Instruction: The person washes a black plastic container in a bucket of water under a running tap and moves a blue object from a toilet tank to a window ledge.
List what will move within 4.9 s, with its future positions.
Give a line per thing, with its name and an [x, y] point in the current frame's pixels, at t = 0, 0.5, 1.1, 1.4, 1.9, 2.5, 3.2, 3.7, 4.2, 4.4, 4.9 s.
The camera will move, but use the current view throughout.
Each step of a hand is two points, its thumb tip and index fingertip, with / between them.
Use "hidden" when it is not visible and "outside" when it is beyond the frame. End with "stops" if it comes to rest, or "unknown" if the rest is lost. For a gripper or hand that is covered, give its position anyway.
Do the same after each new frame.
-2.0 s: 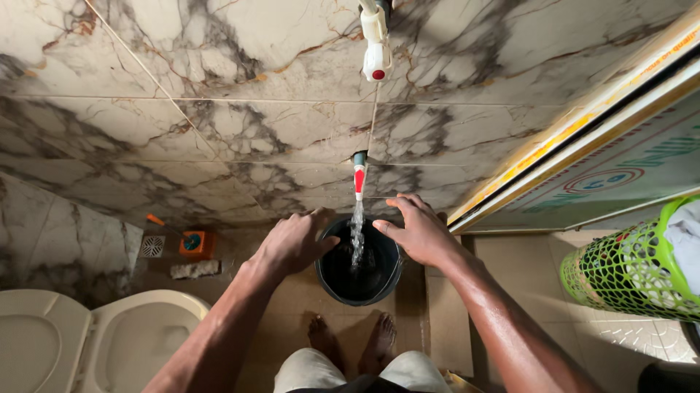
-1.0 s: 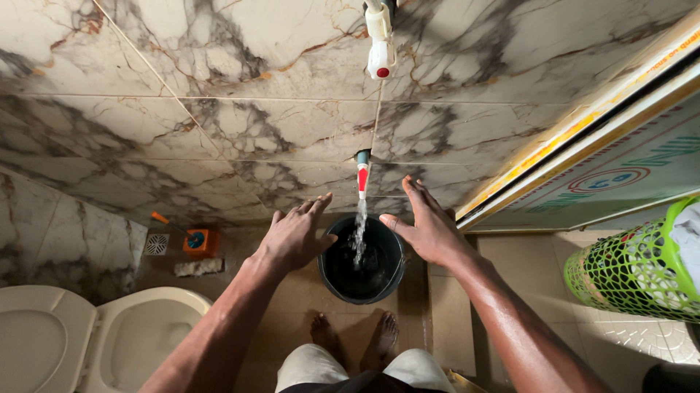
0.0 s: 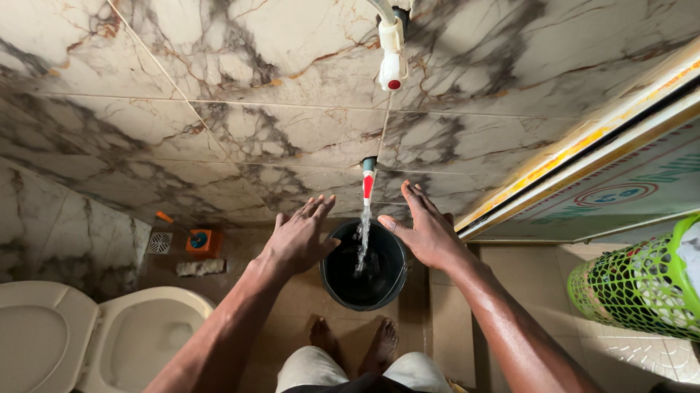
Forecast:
left hand: [336, 245]/[329, 196] [339, 243]/[334, 193] [340, 242]/[336, 194] [340, 241]/[338, 192] [335, 244]/[326, 196] [333, 230]/[320, 186] [338, 227]/[321, 181] [327, 232]/[314, 186] [327, 239]/[317, 193] stops
right hand: [384, 221]/[410, 183] [383, 218]/[410, 180] [384, 220]/[410, 185] [369, 221]/[390, 184] [358, 214]/[370, 190] [358, 185]/[368, 187] [357, 185]/[366, 197] [355, 184]/[366, 200] [357, 208]/[370, 204] [359, 211]/[371, 199] [367, 223]/[385, 190]

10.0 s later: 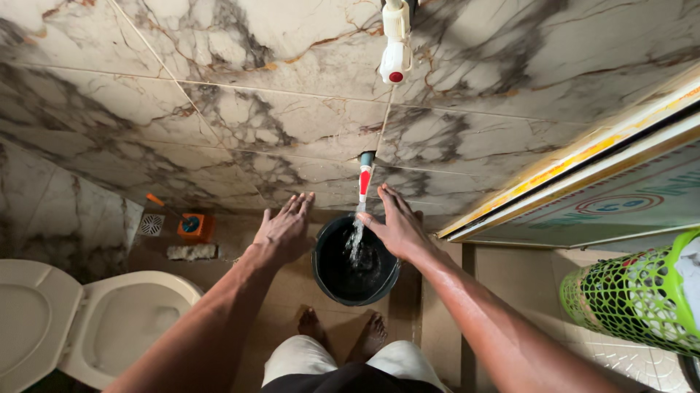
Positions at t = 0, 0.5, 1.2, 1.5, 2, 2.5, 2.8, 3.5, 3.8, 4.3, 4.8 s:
left hand: [313, 244]/[309, 193] [310, 244]/[302, 193] [312, 241]/[302, 193] [285, 256]/[264, 209] [200, 302]/[164, 261] [118, 353]/[64, 325] [64, 392]/outside outside outside outside outside
right hand: [361, 216]/[385, 185] [357, 214]/[378, 180] [356, 205]/[374, 170] [326, 214]/[338, 175] [241, 237]/[251, 190] [122, 288]/[132, 229] [49, 328]/[59, 259] outside outside outside outside

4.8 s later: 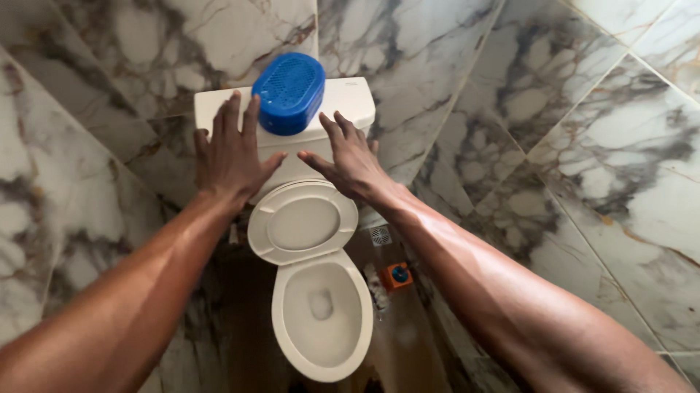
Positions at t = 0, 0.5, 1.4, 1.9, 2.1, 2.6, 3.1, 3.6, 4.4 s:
blue oval plastic soap box: [289, 94] [289, 89] [258, 90] [243, 92] [241, 91] [237, 95] stops
left hand: [284, 157]/[253, 94] [305, 127]/[269, 74] [263, 124]/[233, 82] [257, 117]/[207, 80] [255, 115]/[207, 78] [252, 114]/[263, 73] [265, 109]/[261, 71] [274, 127]/[256, 73] [277, 262]/[273, 218]
right hand: [300, 159]/[324, 112] [301, 131]/[319, 93] [301, 117]/[309, 101] [285, 121]/[288, 101] [286, 121]/[285, 101] [286, 122]/[286, 105] [284, 116]/[285, 106] [277, 152]/[289, 99] [330, 232]/[336, 190]

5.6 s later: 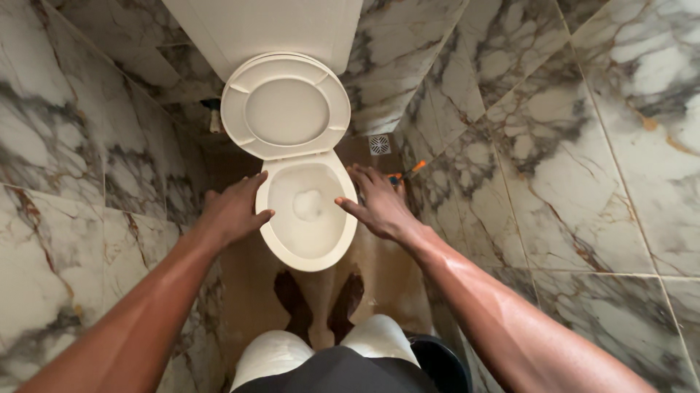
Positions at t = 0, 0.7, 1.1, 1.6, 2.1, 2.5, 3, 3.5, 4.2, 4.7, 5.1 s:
left hand: [271, 215]/[262, 172] [263, 232]/[260, 187] [254, 228]/[254, 183] [257, 215]/[259, 169] [250, 207]/[252, 164] [249, 205]/[252, 162] [252, 197]/[255, 152] [241, 150]/[236, 96] [227, 31]/outside [236, 8]/outside outside
right hand: [341, 205]/[354, 172] [352, 201]/[367, 168] [353, 181]/[360, 165] [366, 164]/[372, 152] [354, 143]/[356, 142] [341, 143]/[345, 139] [321, 161]/[338, 129] [315, 125]/[331, 74] outside outside outside

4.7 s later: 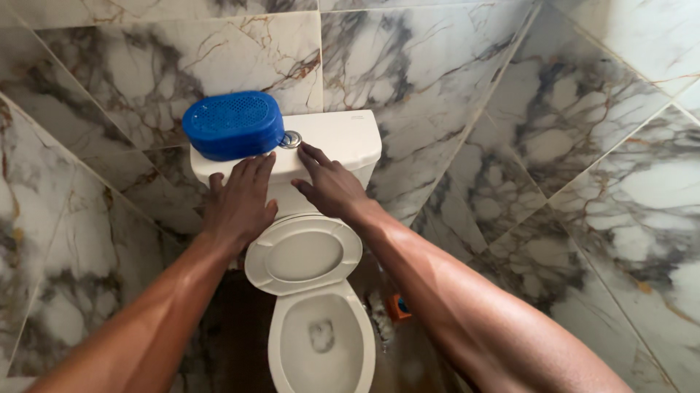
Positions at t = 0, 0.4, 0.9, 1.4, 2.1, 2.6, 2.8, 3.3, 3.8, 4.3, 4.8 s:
left hand: [275, 204]/[269, 154] [290, 188]/[278, 154] [293, 177]/[279, 153] [290, 205]/[278, 154] [281, 289]/[286, 246] [287, 328]/[287, 279] [298, 347]/[292, 292] outside/[290, 350] outside/[267, 383] outside outside
right hand: [295, 183]/[302, 149] [296, 168]/[291, 140] [283, 161]/[288, 142] [296, 197]/[291, 150] [343, 268]/[346, 228] [363, 305]/[368, 262] [368, 319]/[381, 281] [387, 374]/[399, 329] outside/[403, 354] outside outside

